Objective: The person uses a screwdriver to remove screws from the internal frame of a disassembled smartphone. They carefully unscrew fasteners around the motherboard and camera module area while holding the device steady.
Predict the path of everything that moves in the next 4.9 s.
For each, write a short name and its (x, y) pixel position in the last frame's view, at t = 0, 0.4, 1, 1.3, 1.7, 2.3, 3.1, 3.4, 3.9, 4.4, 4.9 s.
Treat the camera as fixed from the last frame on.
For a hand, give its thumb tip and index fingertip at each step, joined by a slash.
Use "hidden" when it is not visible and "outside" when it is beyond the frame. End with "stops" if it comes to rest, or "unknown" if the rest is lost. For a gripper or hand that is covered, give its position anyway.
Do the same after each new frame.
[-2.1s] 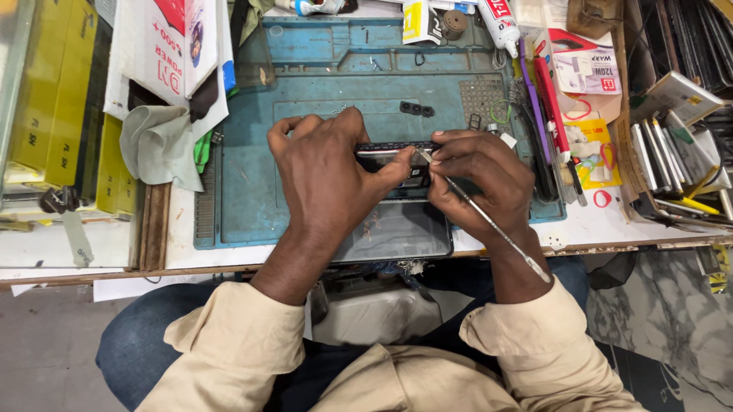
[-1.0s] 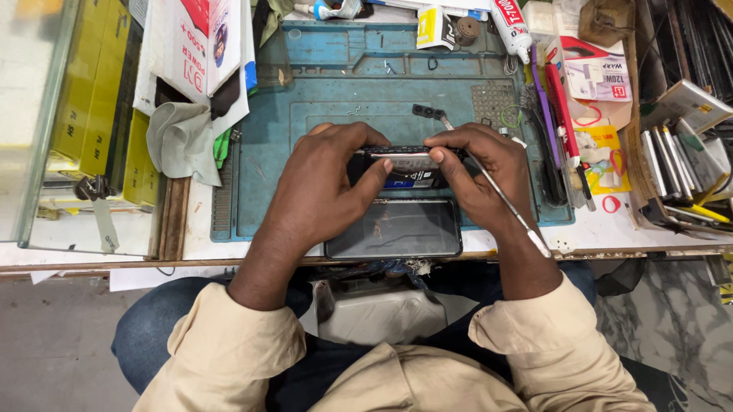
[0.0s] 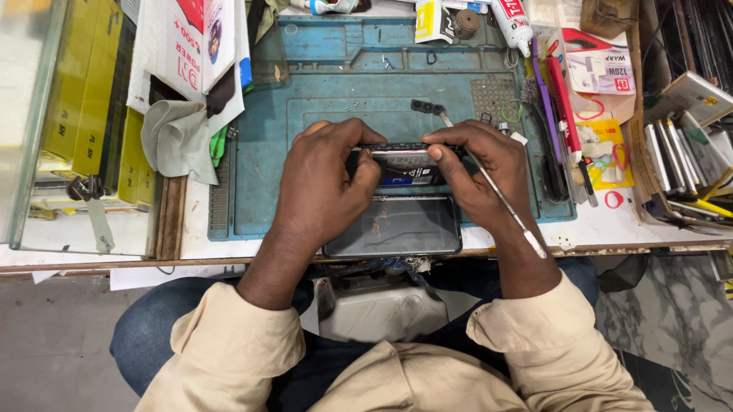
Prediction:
opened smartphone with exposed battery: (396, 164) (420, 142) (426, 134) (428, 131) (433, 129) (429, 128) (399, 164) (395, 165) (388, 171) (361, 182) (346, 181)
thin metal pry tool: (493, 184) (521, 163) (534, 155) (538, 152) (537, 151) (538, 153) (469, 182) (469, 181) (471, 186) (431, 200) (419, 197)
left hand: (368, 157)/(376, 148) (380, 140)/(395, 124) (399, 123)/(400, 114) (407, 122)/(399, 116) (421, 116)/(395, 115) (437, 118)/(391, 118) (407, 156)/(373, 154) (400, 156)/(368, 155) (393, 164)/(362, 164) (376, 177)/(361, 172) (361, 172)/(348, 169)
right hand: (434, 146)/(433, 137) (455, 126)/(453, 116) (462, 116)/(460, 105) (464, 112)/(463, 103) (463, 109)/(462, 96) (464, 114)/(465, 97) (416, 151)/(421, 142) (423, 152)/(418, 142) (422, 158)/(413, 149) (391, 171)/(383, 161) (380, 167)/(373, 154)

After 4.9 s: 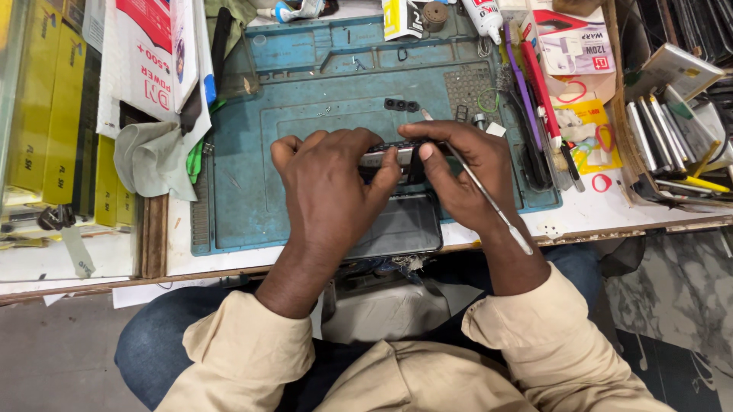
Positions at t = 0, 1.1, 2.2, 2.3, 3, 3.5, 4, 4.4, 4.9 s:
opened smartphone with exposed battery: (376, 166) (364, 173) (358, 179) (355, 180) (347, 183) stops
thin metal pry tool: (476, 183) (461, 180) (457, 190) (456, 190) (447, 197) (444, 197) (444, 200) (447, 197) (439, 194)
left hand: (396, 153)/(377, 151) (349, 162)/(353, 154) (337, 155)/(348, 150) (328, 148)/(340, 143) (310, 161)/(322, 158) (316, 166)/(321, 157) (332, 169)/(315, 170) (339, 177)/(310, 176) (344, 171)/(311, 174)
right hand: (421, 146)/(411, 128) (399, 155)/(399, 145) (398, 162)/(397, 147) (398, 162)/(397, 147) (392, 166)/(392, 153) (391, 166)/(389, 150) (392, 170)/(390, 154) (379, 167)/(391, 162) (374, 165)/(390, 158)

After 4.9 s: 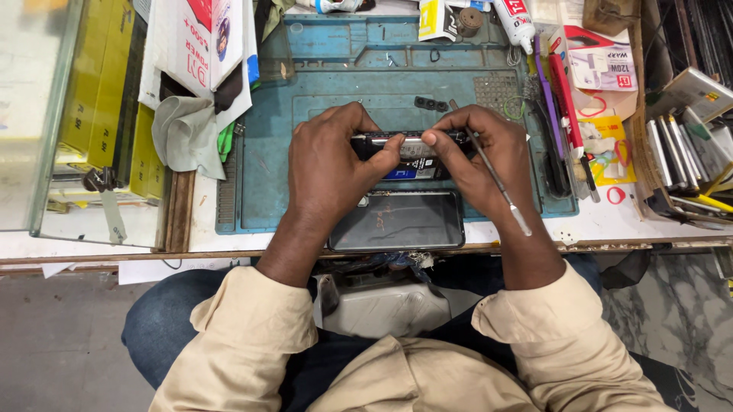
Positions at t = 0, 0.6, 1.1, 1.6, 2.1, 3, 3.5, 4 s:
thin metal pry tool: (489, 168) (488, 169) (488, 164) (487, 164) (486, 162) (470, 174) (473, 177) (476, 178)
left hand: (399, 141)/(367, 142) (386, 143)/(360, 144) (365, 120)/(367, 119) (355, 130)/(363, 123) (355, 131)/(363, 122) (361, 138)/(371, 127) (360, 141)/(367, 127) (354, 142)/(365, 106)
right hand: (427, 137)/(442, 133) (439, 137)/(429, 128) (442, 131)/(437, 110) (444, 134)/(441, 111) (442, 134)/(439, 109) (440, 136)/(429, 120) (448, 144)/(433, 131) (450, 145)/(435, 133)

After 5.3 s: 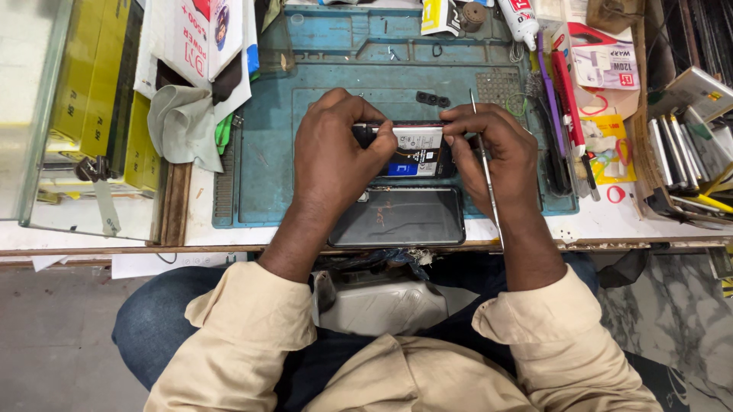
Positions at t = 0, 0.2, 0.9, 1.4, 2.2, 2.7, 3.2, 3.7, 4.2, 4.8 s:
opened smartphone with exposed battery: (399, 150) (400, 151) (402, 151) (402, 152) (402, 151) (411, 150) (432, 148) (435, 145) (444, 145) (414, 152)
thin metal pry tool: (487, 169) (487, 170) (479, 161) (490, 164) (526, 163) (516, 168) (533, 169) (541, 167) (544, 167) (496, 164)
left hand: (387, 130)/(376, 128) (395, 132)/(376, 132) (405, 133)/(378, 132) (402, 134)/(376, 135) (402, 134)/(375, 134) (422, 131)/(401, 129) (462, 131)/(423, 127) (477, 133)/(439, 118) (462, 143)/(426, 126) (406, 152)/(390, 132)
right hand: (453, 137)/(451, 129) (450, 137)/(453, 128) (424, 123)/(425, 118) (436, 126)/(426, 113) (472, 116)/(465, 101) (462, 133)/(461, 118) (484, 130)/(483, 114) (496, 127)/(492, 113) (497, 127)/(495, 111) (435, 143)/(441, 125)

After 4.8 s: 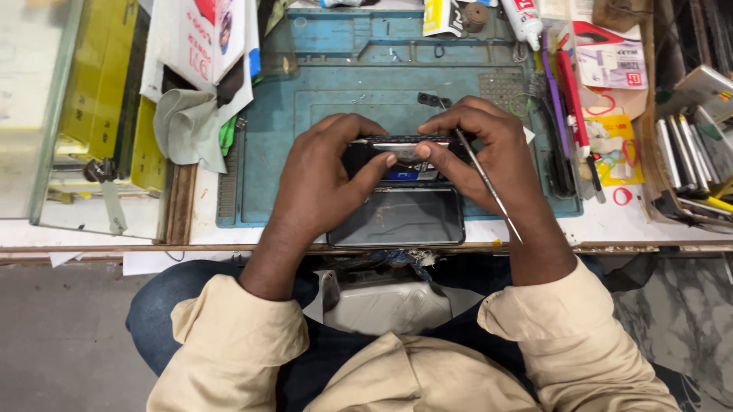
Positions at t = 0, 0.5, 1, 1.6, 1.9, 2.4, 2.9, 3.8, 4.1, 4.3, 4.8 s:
opened smartphone with exposed battery: (400, 159) (394, 161) (395, 161) (396, 163) (394, 162) (399, 163) (395, 162) (392, 165) (387, 165) stops
thin metal pry tool: (480, 171) (469, 173) (468, 174) (455, 176) (462, 175) (501, 176) (511, 163) (468, 164) (460, 164) (462, 166) (464, 169)
left hand: (390, 159)/(375, 139) (387, 160)/(371, 144) (383, 149)/(369, 143) (385, 150)/(369, 150) (389, 151)/(371, 148) (389, 151)/(373, 149) (387, 151)/(371, 149) (384, 154)/(366, 152) (377, 153)/(365, 150) (369, 154)/(366, 147) (359, 157)/(363, 150)
right hand: (420, 149)/(426, 132) (410, 145)/(421, 139) (411, 142)/(420, 138) (403, 147)/(424, 140) (399, 147)/(421, 140) (442, 151)/(444, 140) (443, 150)/(442, 140) (401, 155)/(419, 147) (393, 155)/(408, 150) stops

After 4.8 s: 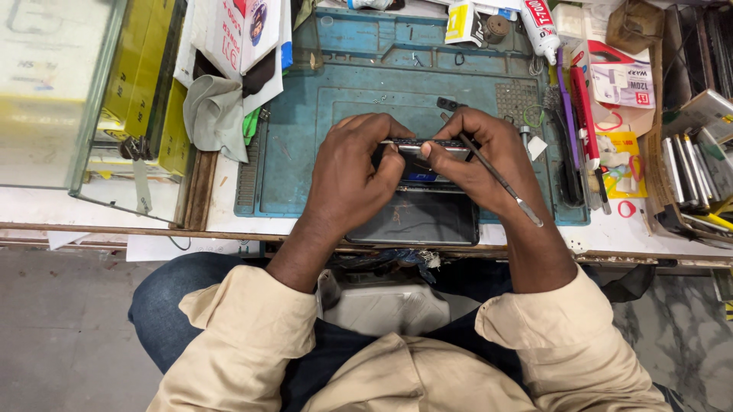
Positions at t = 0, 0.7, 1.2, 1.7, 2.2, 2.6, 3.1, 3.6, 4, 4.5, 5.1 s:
opened smartphone with exposed battery: (416, 161) (419, 162) (421, 162) (422, 163) (420, 164) (421, 163) (434, 157) (437, 151) (437, 151) (431, 149) (424, 137)
thin metal pry tool: (491, 169) (507, 176) (540, 176) (519, 177) (491, 179) (493, 183) (577, 195) (549, 200) (491, 272) (462, 248) (544, 232)
dark phone back cover: (411, 216) (411, 216) (411, 216) (411, 216) (411, 216) (411, 216) (411, 216) (411, 216) (415, 214) (410, 208) (418, 193)
left hand: (393, 151)/(398, 145) (414, 149)/(402, 148) (416, 149)/(403, 148) (417, 150)/(401, 148) (414, 152)/(399, 148) (428, 152)/(399, 149) (430, 143)/(400, 146) (433, 138)/(403, 138) (432, 134)/(402, 136) (428, 127)/(401, 129) (422, 118)/(397, 118)
right hand: (425, 150)/(440, 151) (441, 161)/(444, 146) (472, 152)/(473, 146) (454, 152)/(471, 152) (438, 153)/(459, 149) (440, 150)/(455, 141) (525, 153)/(523, 132) (489, 154)/(503, 153) (445, 255)/(446, 227) (427, 238)/(431, 221) (466, 195)/(456, 169)

